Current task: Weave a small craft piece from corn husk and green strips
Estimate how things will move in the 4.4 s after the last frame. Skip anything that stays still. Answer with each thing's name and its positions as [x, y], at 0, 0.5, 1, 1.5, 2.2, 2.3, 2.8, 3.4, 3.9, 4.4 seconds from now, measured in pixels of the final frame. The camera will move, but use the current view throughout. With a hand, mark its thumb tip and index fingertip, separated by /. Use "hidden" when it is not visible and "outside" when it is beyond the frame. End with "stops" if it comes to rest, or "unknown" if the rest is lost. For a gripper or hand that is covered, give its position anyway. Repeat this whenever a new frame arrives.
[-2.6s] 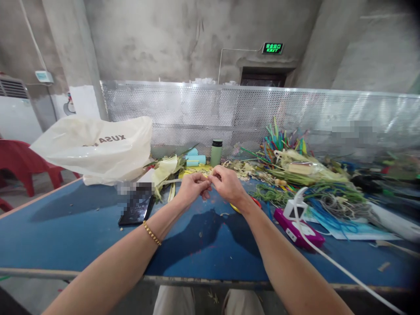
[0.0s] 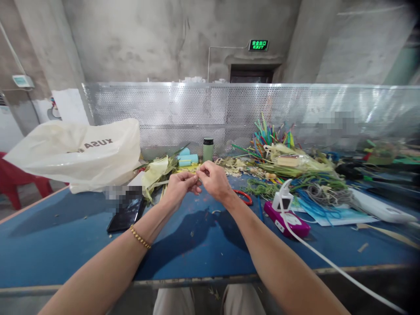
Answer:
small corn husk craft piece: [196, 173] [195, 172] [195, 173] [182, 165] [181, 163] [182, 163] [182, 162] [173, 158] stops
red and yellow handled scissors: [233, 196] [233, 196] [233, 196] [233, 196] [225, 196] [225, 195] [212, 197] [228, 193] [231, 193] [234, 198]
left hand: [202, 178]/[200, 181] [200, 175]/[196, 177] [199, 177]/[196, 179] [186, 168]/[184, 170] [187, 166]/[185, 168] [186, 165]/[184, 168] [187, 167]/[185, 169] [178, 161]/[176, 163] [180, 162]/[178, 165] [178, 164]/[176, 166]
right hand: [198, 172]/[200, 176] [197, 171]/[196, 176] [197, 175]/[195, 176] [223, 153]/[221, 155] [224, 194]/[223, 191] [223, 195]/[222, 191] [210, 195]/[211, 192] [227, 193]/[227, 187] [228, 186]/[226, 185] [210, 181]/[209, 183]

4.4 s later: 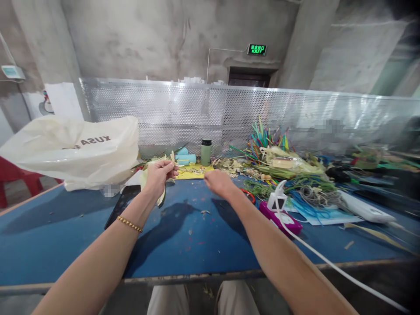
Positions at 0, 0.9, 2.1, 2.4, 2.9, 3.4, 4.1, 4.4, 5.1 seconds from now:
small corn husk craft piece: [173, 160] [184, 164] [192, 170] [194, 172] [198, 173] [191, 171] [176, 166] [181, 167] [194, 171]
tangled bundle of green strips: [257, 189] [216, 191] [208, 194] [207, 172] [206, 163] [195, 188] [182, 188] [202, 194] [202, 194]
left hand: [177, 163]/[175, 165] [188, 168]/[186, 168] [194, 173]/[192, 175] [196, 175]/[193, 176] [200, 177]/[198, 178] [195, 175]/[192, 177] [182, 169]/[178, 170] [186, 170]/[183, 171] [194, 176]/[193, 175]
right hand: [208, 181]/[207, 182] [209, 164]/[205, 160] [222, 192]/[218, 189] [213, 174]/[216, 179] [210, 163]/[211, 165] [214, 171]/[213, 174] [210, 178]/[209, 182] unknown

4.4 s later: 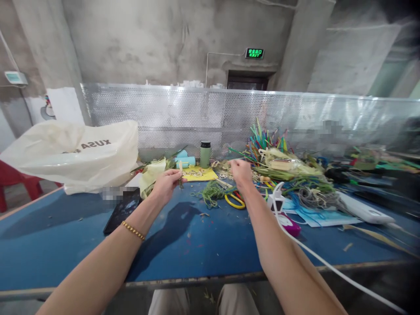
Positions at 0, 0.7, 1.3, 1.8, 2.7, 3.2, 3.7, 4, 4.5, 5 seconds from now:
small corn husk craft piece: [180, 170] [193, 173] [171, 164] [183, 166] [170, 168] [182, 169] [189, 172] [184, 169] [187, 172] [179, 167]
single thin green strip: hidden [221, 196] [224, 198] [220, 199] [224, 193] [220, 194] [210, 193] [189, 199] [189, 198] [216, 195]
left hand: [185, 173]/[182, 173] [193, 178]/[192, 178] [176, 166]/[174, 166] [187, 171]/[186, 171] [173, 174]/[172, 175] [187, 172]/[185, 174] [192, 176]/[192, 176] [187, 174]/[186, 174] [189, 174]/[188, 176] [184, 171]/[183, 170]

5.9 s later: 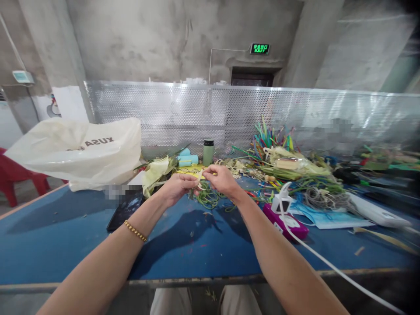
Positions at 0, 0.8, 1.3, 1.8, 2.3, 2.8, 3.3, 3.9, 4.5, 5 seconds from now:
single thin green strip: [220, 197] [221, 195] [219, 196] [216, 187] [215, 204] [212, 207] [213, 207] [212, 205] [217, 205] [220, 204]
right hand: [203, 177]/[203, 179] [205, 174]/[205, 177] [204, 177]/[202, 178] [214, 163]/[212, 164] [198, 182]/[196, 184] [199, 181]/[198, 186] [199, 181]/[198, 185] [199, 178]/[199, 182] [201, 180]/[203, 181] [198, 173]/[204, 182]

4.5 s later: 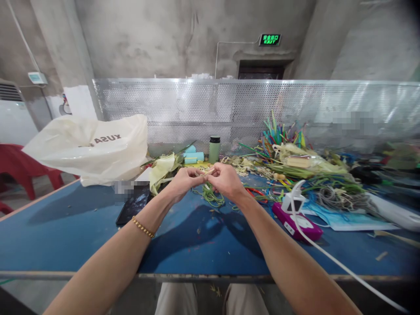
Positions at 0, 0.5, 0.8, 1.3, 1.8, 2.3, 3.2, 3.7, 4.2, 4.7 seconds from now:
small corn husk craft piece: [206, 175] [202, 176] [203, 176] [203, 176] [200, 181] [199, 181] [202, 173] [202, 170] [203, 174] [207, 187]
single thin green strip: [224, 202] [228, 201] [227, 202] [228, 204] [231, 204] [230, 194] [228, 203] [226, 203] [226, 203] [228, 197]
left hand: [210, 180]/[208, 180] [207, 177]/[204, 180] [208, 180]/[206, 183] [208, 180]/[204, 183] [201, 181]/[202, 185] [197, 178]/[201, 182] [204, 172]/[200, 173] [201, 170]/[197, 170] [200, 178]/[203, 182] [209, 187]/[211, 190]
right hand: [207, 177]/[210, 178] [205, 169]/[211, 178] [205, 173]/[213, 183] [205, 174]/[213, 183] [210, 174]/[209, 177] [217, 173]/[220, 178] [202, 176]/[200, 172] [204, 173]/[204, 177] [206, 171]/[205, 176] [212, 179]/[214, 181]

